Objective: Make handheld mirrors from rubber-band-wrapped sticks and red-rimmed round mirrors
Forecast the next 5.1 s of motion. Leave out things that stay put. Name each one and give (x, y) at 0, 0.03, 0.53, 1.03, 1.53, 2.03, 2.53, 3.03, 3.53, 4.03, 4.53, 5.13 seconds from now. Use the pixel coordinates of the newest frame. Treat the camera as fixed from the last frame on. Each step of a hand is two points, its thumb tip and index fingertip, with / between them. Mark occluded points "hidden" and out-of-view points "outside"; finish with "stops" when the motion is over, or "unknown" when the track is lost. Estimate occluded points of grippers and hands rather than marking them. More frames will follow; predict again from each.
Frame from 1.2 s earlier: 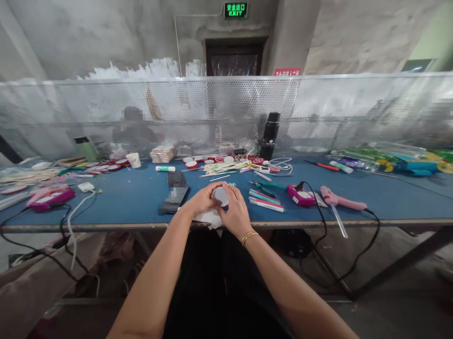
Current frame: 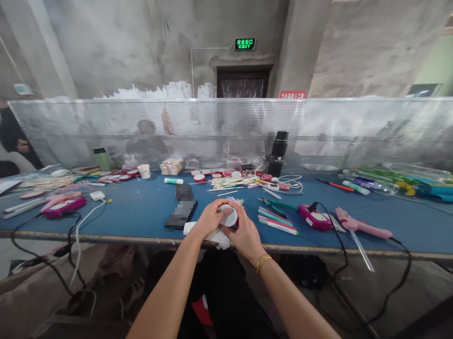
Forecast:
red-rimmed round mirror stack: (229, 216) (228, 216) (230, 216) (229, 213) (227, 215) (227, 211) (221, 204) (225, 201) (232, 203) (232, 210) (230, 204) (237, 210)
small pink rubber band: hidden hidden hidden hidden hidden hidden hidden hidden (242, 202) (238, 205) (235, 212) (249, 214)
left hand: (232, 210)/(233, 204) (232, 210)/(233, 205) (227, 222)/(234, 201) (228, 206)/(232, 202) (228, 207)/(227, 205) (229, 216)/(231, 196) (222, 195)/(221, 192) (224, 195)/(223, 187) (235, 203)/(236, 198) (238, 207)/(237, 209) (231, 204)/(233, 205) (241, 212)/(236, 191)
right hand: (224, 224)/(229, 203) (224, 224)/(229, 203) (228, 221)/(231, 202) (227, 223)/(231, 200) (226, 225)/(226, 204) (226, 221)/(231, 200) (255, 194)/(254, 190) (243, 216)/(247, 220) (245, 200)/(245, 205) (241, 206)/(242, 212) (238, 221)/(237, 226) (239, 223)/(254, 196)

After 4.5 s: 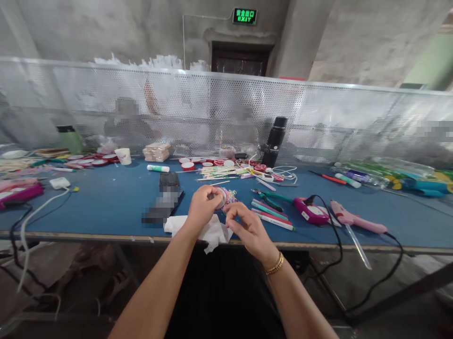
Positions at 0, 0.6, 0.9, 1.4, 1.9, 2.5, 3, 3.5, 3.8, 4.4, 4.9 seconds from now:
red-rimmed round mirror stack: (219, 198) (227, 205) (227, 206) (230, 210) (229, 211) (229, 211) (230, 213) (228, 211) (219, 199) (223, 205) (225, 207)
small pink rubber band: (225, 207) (240, 210) (236, 209) (235, 210) hidden hidden hidden hidden hidden hidden hidden
left hand: (220, 198)/(222, 199) (231, 207)/(226, 183) (232, 205)/(232, 189) (234, 207)/(230, 197) (235, 208)/(229, 199) (235, 208)/(228, 199) (236, 211)/(228, 200) (235, 211)/(235, 198) (226, 195)/(220, 186) (228, 204)/(231, 193) (231, 206)/(235, 194)
right hand: (228, 219)/(226, 224) (229, 220)/(247, 189) (226, 223)/(242, 192) (227, 223)/(237, 197) (228, 223)/(235, 203) (229, 221)/(235, 202) (231, 219)/(235, 210) (235, 216)/(238, 208) (237, 214)/(236, 209) (232, 219)/(232, 199) (232, 217)/(233, 202)

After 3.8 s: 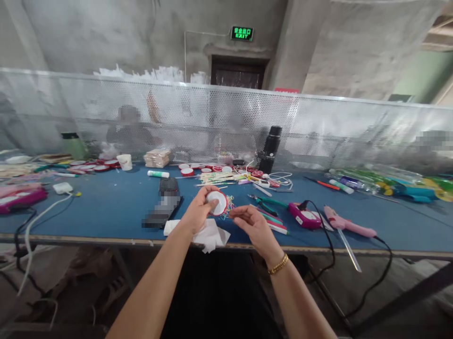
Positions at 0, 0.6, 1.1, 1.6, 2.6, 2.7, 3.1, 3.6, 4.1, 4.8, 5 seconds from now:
red-rimmed round mirror stack: (217, 202) (221, 208) (222, 210) (221, 210) (221, 211) (220, 211) (221, 215) (223, 217) (225, 212) (226, 209) (226, 208)
left hand: (223, 199)/(217, 191) (225, 208)/(228, 197) (228, 210)/(231, 199) (224, 210)/(230, 200) (228, 202)/(228, 201) (227, 202)/(227, 202) (225, 203)/(227, 206) (227, 204)/(226, 207) (233, 214)/(234, 198) (229, 220)/(236, 197) (229, 211)/(232, 193)
right hand: (233, 217)/(233, 212) (228, 222)/(228, 203) (228, 220)/(230, 206) (227, 220)/(228, 209) (225, 220)/(228, 211) (227, 218)/(228, 217) (229, 217)/(233, 223) (231, 216)/(234, 222) (234, 213)/(236, 216) (235, 216)/(233, 205) (234, 214)/(233, 203)

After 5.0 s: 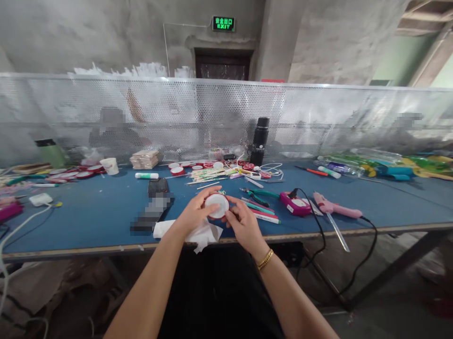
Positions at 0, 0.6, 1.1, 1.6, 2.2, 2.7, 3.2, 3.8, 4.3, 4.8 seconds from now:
red-rimmed round mirror stack: (217, 205) (203, 192) (204, 192) (203, 193) (202, 194) (202, 194) (202, 193) (201, 192) (206, 193) (205, 194)
left hand: (220, 208)/(222, 190) (203, 194)/(200, 191) stops
right hand: (225, 211)/(224, 199) (222, 206)/(220, 207) (220, 206)/(217, 200) (223, 203)/(220, 201) (216, 201)/(215, 203) (216, 199)/(214, 203) (219, 196)/(216, 197) (216, 197)/(216, 198) (213, 200)/(213, 204) (213, 194)/(218, 199)

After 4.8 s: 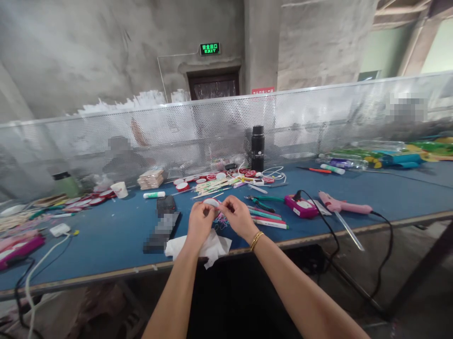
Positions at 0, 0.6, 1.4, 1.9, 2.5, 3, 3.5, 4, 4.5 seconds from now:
red-rimmed round mirror stack: (212, 206) (207, 205) (209, 208) (214, 214) (214, 215) (213, 216) (213, 215) (205, 211) (204, 210)
left hand: (213, 208)/(214, 213) (208, 207)/(210, 210) (210, 208)/(199, 193) (216, 211)/(214, 201) (215, 211)/(213, 203) (214, 209)/(210, 205) (215, 210)/(214, 201) (207, 204)/(202, 200) (203, 202)/(199, 199)
right hand: (219, 206)/(224, 210) (215, 219)/(217, 219) (211, 228)/(215, 198) (211, 229)/(215, 203) (211, 229)/(216, 206) (211, 230)/(215, 203) (211, 230)/(214, 204) (212, 225)/(213, 216) (220, 211)/(218, 208)

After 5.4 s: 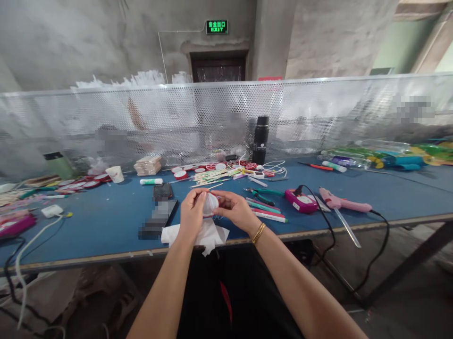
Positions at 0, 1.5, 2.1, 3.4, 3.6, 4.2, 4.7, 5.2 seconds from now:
red-rimmed round mirror stack: (209, 203) (207, 196) (205, 195) (207, 195) (206, 193) (215, 199) (223, 207) (223, 211)
small colored rubber band: hidden hidden hidden (216, 196) (216, 198) (225, 205) (227, 207) (227, 211)
left hand: (206, 192)/(208, 192) (216, 198)/(206, 182) (209, 198)/(203, 178) (214, 197)/(213, 202) (213, 196)/(213, 202) (217, 201)/(219, 190) (224, 206)/(225, 195) (226, 209)/(223, 197)
right hand: (212, 212)/(210, 194) (216, 204)/(218, 185) (223, 208)/(220, 211) (219, 194)/(223, 200) (223, 194)/(222, 199) (219, 217)/(230, 186) (218, 219)/(224, 194) (217, 225)/(223, 199)

